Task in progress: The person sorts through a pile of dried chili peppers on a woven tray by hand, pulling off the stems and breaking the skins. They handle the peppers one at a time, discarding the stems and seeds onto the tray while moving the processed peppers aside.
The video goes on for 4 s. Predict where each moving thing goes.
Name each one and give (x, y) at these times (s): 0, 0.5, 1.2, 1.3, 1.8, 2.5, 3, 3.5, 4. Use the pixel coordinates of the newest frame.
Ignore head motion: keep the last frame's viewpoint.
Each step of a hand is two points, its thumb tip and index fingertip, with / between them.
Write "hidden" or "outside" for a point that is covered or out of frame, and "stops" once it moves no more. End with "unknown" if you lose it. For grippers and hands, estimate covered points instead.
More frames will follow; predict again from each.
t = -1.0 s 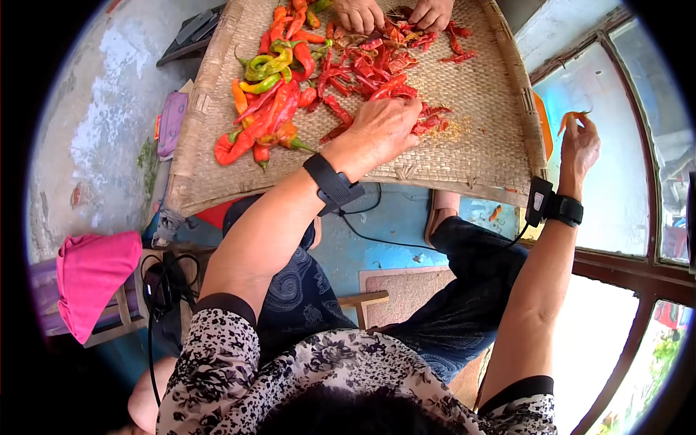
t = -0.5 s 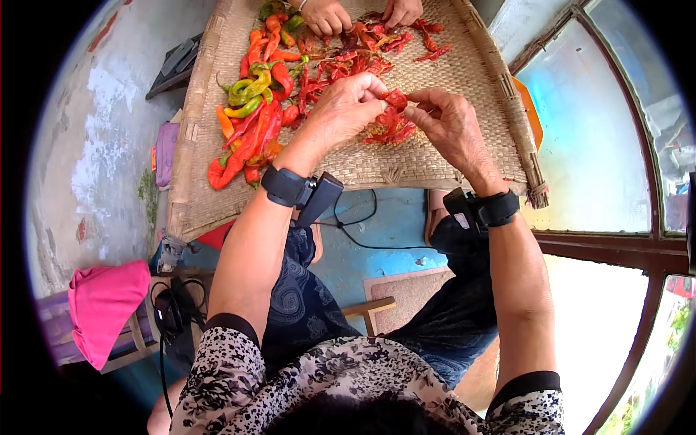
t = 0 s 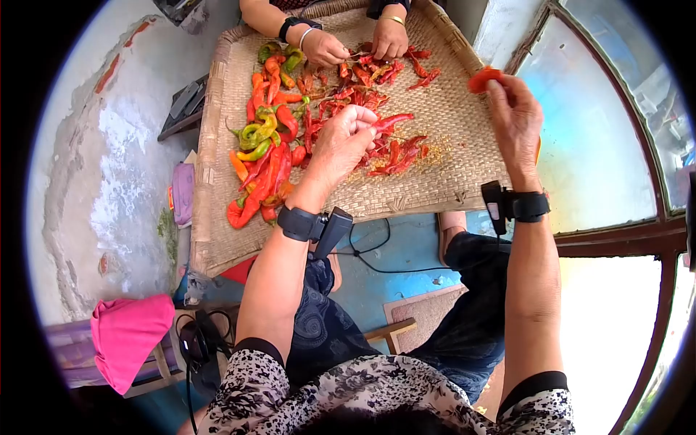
long red chili pepper: (391, 122) (434, 115) hidden hidden hidden hidden hidden hidden hidden
small orange-red chili pepper: hidden hidden hidden hidden (403, 129) (509, 90) hidden hidden hidden
thin dried red chili pepper: hidden hidden hidden hidden hidden hidden (407, 140) (532, 88) hidden
curved dried red chili pepper: hidden hidden (438, 159) (438, 159) (438, 159) (438, 159) (438, 159) (422, 170) (390, 161)
left hand: (375, 126)/(377, 119) (414, 127)/(416, 119) (397, 148)/(394, 143) (395, 146)/(393, 143) (403, 119)/(401, 115) (394, 153)/(390, 146) (393, 145)/(397, 138) (399, 186)/(388, 180) (388, 162)/(381, 157)
right hand: (490, 81)/(490, 78) (428, 121)/(429, 130) (491, 100)/(496, 87) (461, 115)/(460, 107) (403, 132)/(403, 134) (504, 101)/(511, 82) (419, 143)/(417, 138) (536, 97)/(538, 94) (408, 158)/(397, 147)

